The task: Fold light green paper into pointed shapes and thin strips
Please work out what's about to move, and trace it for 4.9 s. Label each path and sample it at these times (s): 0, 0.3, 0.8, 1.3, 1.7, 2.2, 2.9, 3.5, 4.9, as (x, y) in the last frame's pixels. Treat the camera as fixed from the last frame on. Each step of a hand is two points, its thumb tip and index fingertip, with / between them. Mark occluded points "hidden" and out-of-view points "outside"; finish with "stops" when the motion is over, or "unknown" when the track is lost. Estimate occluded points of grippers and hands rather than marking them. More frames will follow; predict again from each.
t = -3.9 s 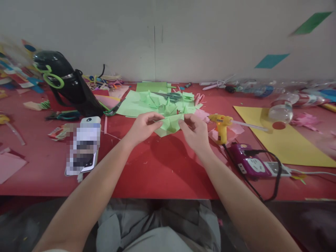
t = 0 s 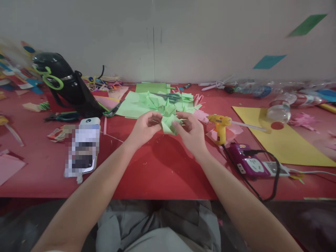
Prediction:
light green folded origami paper: (169, 125) (168, 129) (166, 128) (168, 127) (169, 128) (169, 131) (168, 133) (169, 135) (169, 137)
left hand: (165, 125)/(162, 119) (167, 125)/(164, 121) (163, 125)/(167, 120) (166, 125)/(172, 123) (167, 126)/(173, 124) (169, 126)/(174, 125) (167, 125)/(169, 122) (169, 126)/(170, 124) (169, 128)/(168, 122)
right hand: (174, 122)/(176, 117) (172, 123)/(176, 123) (166, 129)/(172, 130) (172, 127)/(170, 130) (173, 126)/(171, 130) (173, 126)/(172, 131) (172, 124)/(171, 126) (171, 122)/(173, 129) (170, 123)/(170, 128)

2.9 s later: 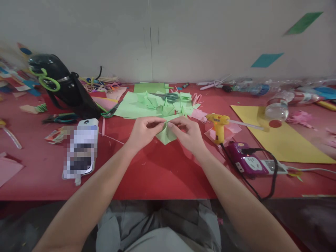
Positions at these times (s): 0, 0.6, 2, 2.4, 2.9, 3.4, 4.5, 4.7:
light green folded origami paper: (166, 133) (167, 135) (167, 137) (168, 133) (174, 125) (177, 124) (164, 118) (165, 117)
left hand: (165, 125)/(167, 122) (167, 126)/(168, 124) (167, 128)/(166, 122) (167, 124)/(165, 121) (170, 126)/(166, 123) (175, 135)/(171, 125) (154, 113)/(153, 114) (149, 110)/(152, 112)
right hand: (170, 124)/(169, 126) (169, 122)/(171, 129) (167, 123)/(168, 128) (171, 121)/(172, 125) (183, 114)/(182, 118) (187, 112)/(185, 118) (175, 117)/(177, 122) (177, 116)/(178, 121)

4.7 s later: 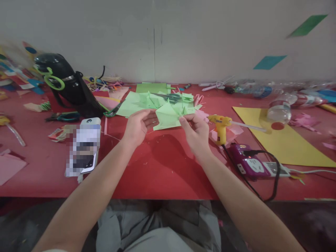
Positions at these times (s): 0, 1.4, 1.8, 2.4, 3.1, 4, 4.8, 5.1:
light green folded origami paper: (167, 117) (164, 124) (165, 124) (167, 130) (165, 130) (165, 120) (168, 127) (166, 126)
left hand: (152, 110)/(155, 112) (160, 119)/(163, 113) (161, 119)/(162, 117) (163, 120)/(162, 119) (163, 119)/(163, 121) (159, 112)/(157, 114) (167, 126)/(162, 121) (164, 123)/(162, 118)
right hand: (180, 117)/(181, 121) (173, 124)/(173, 123) (175, 124)/(174, 122) (171, 126)/(174, 117) (171, 128)/(164, 125) (171, 125)/(173, 119) (178, 119)/(172, 117) (174, 121)/(172, 122)

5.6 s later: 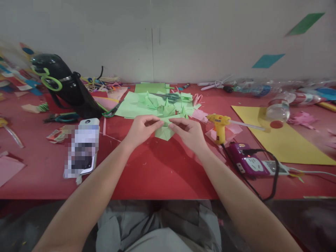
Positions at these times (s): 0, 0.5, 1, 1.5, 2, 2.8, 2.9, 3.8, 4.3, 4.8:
left hand: (165, 123)/(163, 125) (164, 123)/(162, 124) (165, 126)/(163, 126) (168, 127)/(165, 126) (167, 126)/(163, 121) (165, 124)/(163, 120) (165, 124)/(164, 121) (161, 123)/(163, 121) (158, 125)/(163, 125) (162, 127)/(165, 124)
right hand: (169, 125)/(168, 122) (171, 124)/(169, 121) (170, 123)/(167, 122) (170, 123)/(169, 127) (176, 119)/(174, 123) (174, 118)/(171, 123) (171, 120)/(170, 126) (172, 121)/(171, 128) (170, 136)/(170, 139) (164, 131)/(172, 140)

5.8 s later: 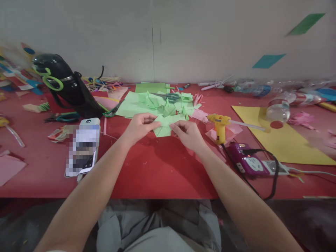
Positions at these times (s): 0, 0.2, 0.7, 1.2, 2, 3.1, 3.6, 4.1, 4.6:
light green folded origami paper: (163, 128) (162, 129) (164, 131) (162, 128) (162, 133) (165, 134) stops
left hand: (164, 125)/(159, 121) (164, 128)/(159, 122) (167, 129)/(163, 124) (162, 127)/(157, 122) (163, 131)/(161, 124) (166, 126)/(162, 124) (166, 128)/(163, 127) (167, 127)/(166, 120) (165, 127)/(166, 125)

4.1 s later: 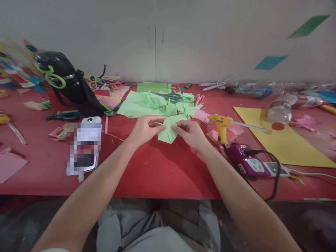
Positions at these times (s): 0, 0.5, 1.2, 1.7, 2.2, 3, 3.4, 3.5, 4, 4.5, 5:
light green folded origami paper: (167, 134) (168, 135) (167, 137) (166, 139) (165, 140) (167, 140) (166, 141) (166, 141) (167, 140) (169, 126) (168, 131)
left hand: (168, 127)/(167, 120) (166, 127)/(168, 125) (165, 130)/(169, 124) (164, 132)/(167, 131) (159, 135)/(163, 137) (165, 137)/(161, 142) (162, 137)/(161, 137) (162, 137)/(161, 137) (165, 134)/(163, 137) (163, 128)/(165, 130) (161, 132)/(165, 132)
right hand: (172, 126)/(175, 132) (171, 127)/(175, 134) (169, 130)/(175, 136) (171, 134)/(168, 132) (173, 137)/(171, 139) (170, 136)/(171, 137) (169, 137)/(171, 136) (169, 137)/(171, 136) (169, 134)/(170, 137) (172, 129)/(173, 121) (175, 134)/(174, 134)

